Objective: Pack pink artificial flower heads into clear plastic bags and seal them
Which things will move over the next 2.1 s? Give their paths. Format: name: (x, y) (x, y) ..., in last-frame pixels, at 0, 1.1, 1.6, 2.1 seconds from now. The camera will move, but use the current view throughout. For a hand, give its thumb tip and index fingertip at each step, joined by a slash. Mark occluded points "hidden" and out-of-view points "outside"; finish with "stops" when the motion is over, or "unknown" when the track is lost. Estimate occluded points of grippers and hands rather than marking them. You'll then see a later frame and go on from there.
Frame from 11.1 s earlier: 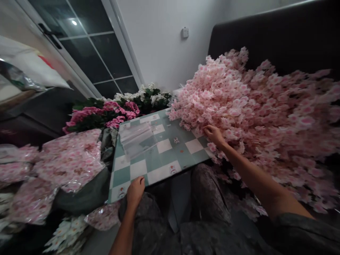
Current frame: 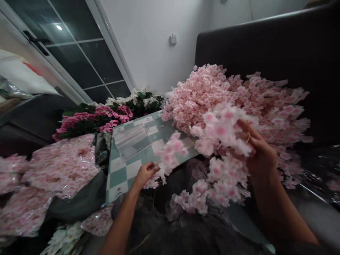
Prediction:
pink artificial cherry blossom garland: (212, 163) (170, 177) (174, 170) (173, 178)
left hand: (162, 169)/(158, 172) (114, 147)/(100, 136) (126, 148)/(120, 134) (150, 149)/(147, 149)
right hand: (245, 142)/(237, 131) (216, 187)/(216, 190) (199, 169)/(203, 173) (173, 168)/(178, 174)

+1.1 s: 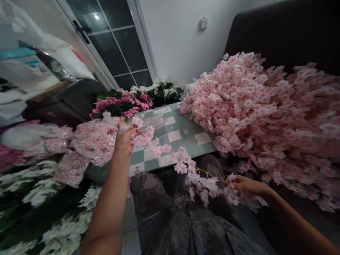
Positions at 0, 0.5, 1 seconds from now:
pink artificial cherry blossom garland: (185, 164) (190, 158) (190, 165)
left hand: (138, 128)/(127, 116) (148, 130)/(144, 117) (170, 134)/(166, 134)
right hand: (231, 184)/(230, 187) (216, 162)/(219, 167) (193, 155)/(196, 161)

